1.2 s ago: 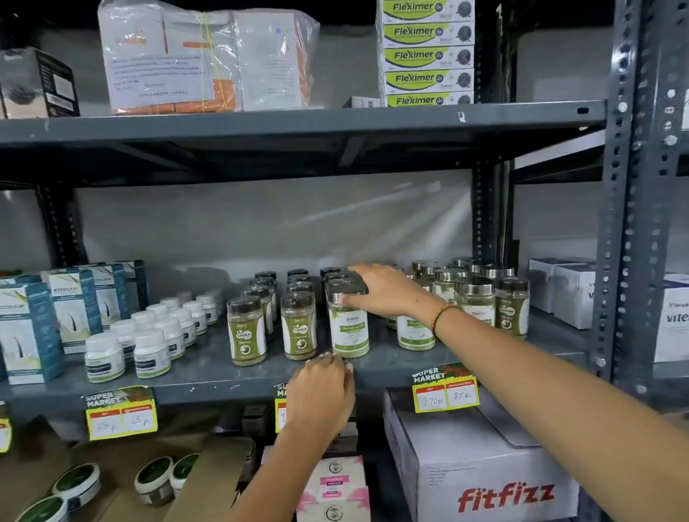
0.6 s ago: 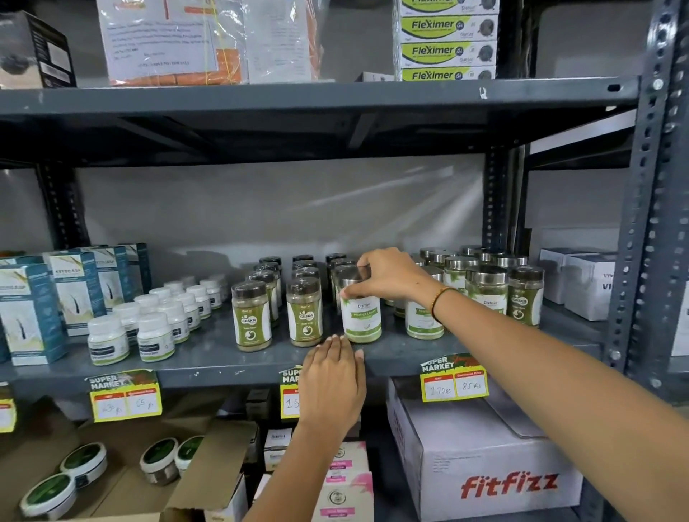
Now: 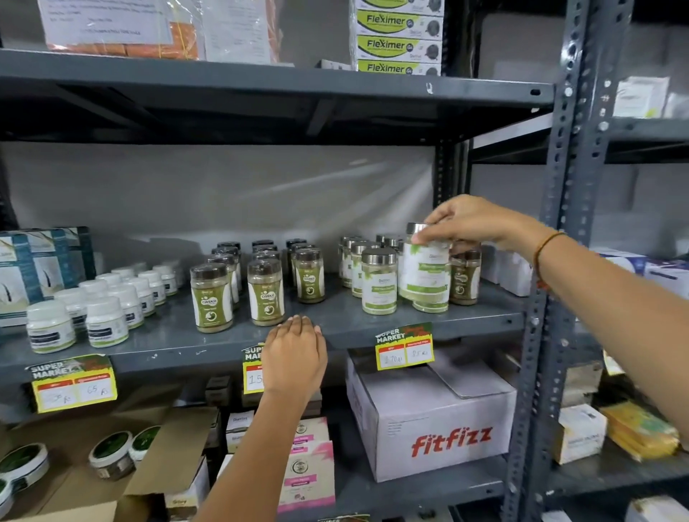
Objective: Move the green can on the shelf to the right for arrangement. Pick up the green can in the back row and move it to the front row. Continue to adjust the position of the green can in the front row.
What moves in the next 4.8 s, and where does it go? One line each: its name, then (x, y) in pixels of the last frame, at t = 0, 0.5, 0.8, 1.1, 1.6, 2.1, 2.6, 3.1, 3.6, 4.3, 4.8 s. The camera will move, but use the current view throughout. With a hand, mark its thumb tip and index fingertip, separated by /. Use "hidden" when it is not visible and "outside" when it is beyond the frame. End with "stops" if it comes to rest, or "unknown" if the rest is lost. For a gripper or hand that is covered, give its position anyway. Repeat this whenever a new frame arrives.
silver-lidded jar with white and green label: (428, 269) (502, 277) stops
dark-lidded jar with olive green label: (465, 276) (465, 276) (465, 276) (465, 276) (465, 276) (463, 274) (448, 205) (338, 245) (318, 285) stops
right hand: (410, 239)/(429, 238) (479, 260)/(510, 255) (476, 262)/(513, 256) (476, 263)/(514, 261) (446, 245)/(453, 231) (453, 264)/(453, 253) (437, 202)/(437, 176) (331, 236)/(328, 213) (308, 272)/(302, 253) (326, 254)/(320, 234) (448, 243)/(453, 229)

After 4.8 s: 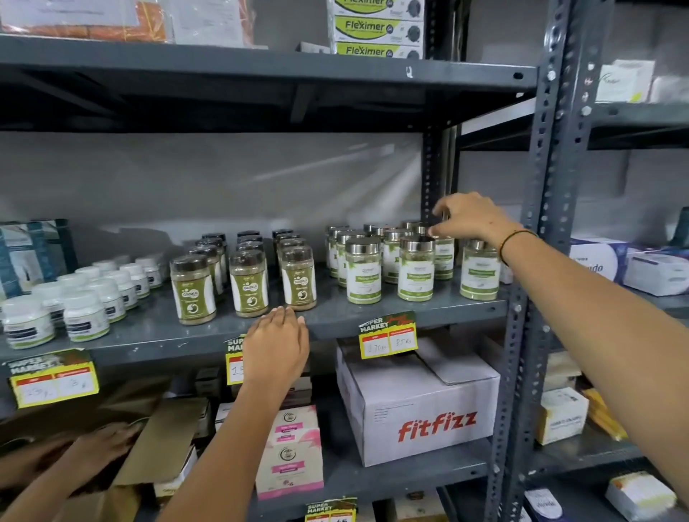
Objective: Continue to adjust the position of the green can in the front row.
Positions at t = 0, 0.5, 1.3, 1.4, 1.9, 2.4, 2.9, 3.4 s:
silver-lidded jar with white and green label: (480, 269) (475, 267) (461, 265) stops
right hand: (430, 232)/(436, 218) (459, 250)/(476, 243) (441, 235)/(449, 219) (425, 221)/(436, 212) (404, 255)/(413, 238) (362, 229)/(373, 205) (284, 272)/(287, 241) (286, 273)/(292, 243)

